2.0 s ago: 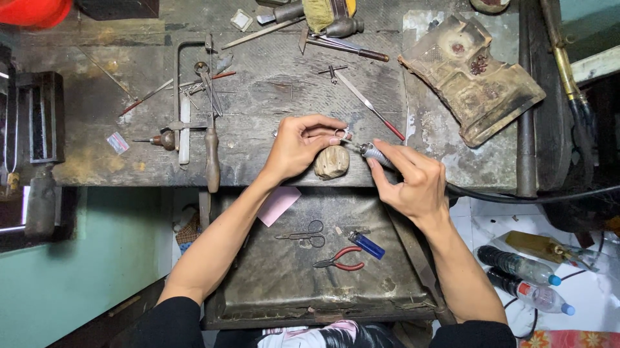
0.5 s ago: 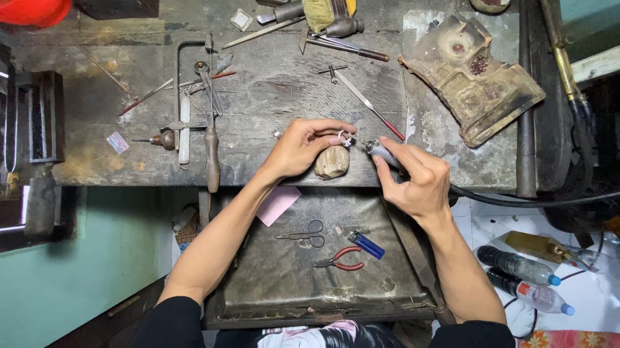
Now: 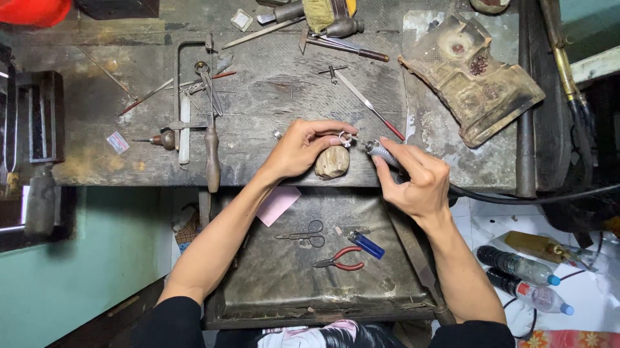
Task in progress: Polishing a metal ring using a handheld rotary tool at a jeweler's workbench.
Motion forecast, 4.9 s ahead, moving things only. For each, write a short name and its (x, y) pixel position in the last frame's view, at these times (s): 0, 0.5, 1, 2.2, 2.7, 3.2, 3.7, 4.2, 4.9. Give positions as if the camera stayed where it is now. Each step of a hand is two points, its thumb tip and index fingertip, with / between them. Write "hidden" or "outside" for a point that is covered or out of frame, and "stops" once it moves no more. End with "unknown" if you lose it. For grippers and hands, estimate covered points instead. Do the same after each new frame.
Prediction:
left hand: (342, 138)/(356, 127) (343, 139)/(356, 128) (342, 139)/(356, 128) (342, 139)/(352, 125) (342, 139)/(349, 123) stops

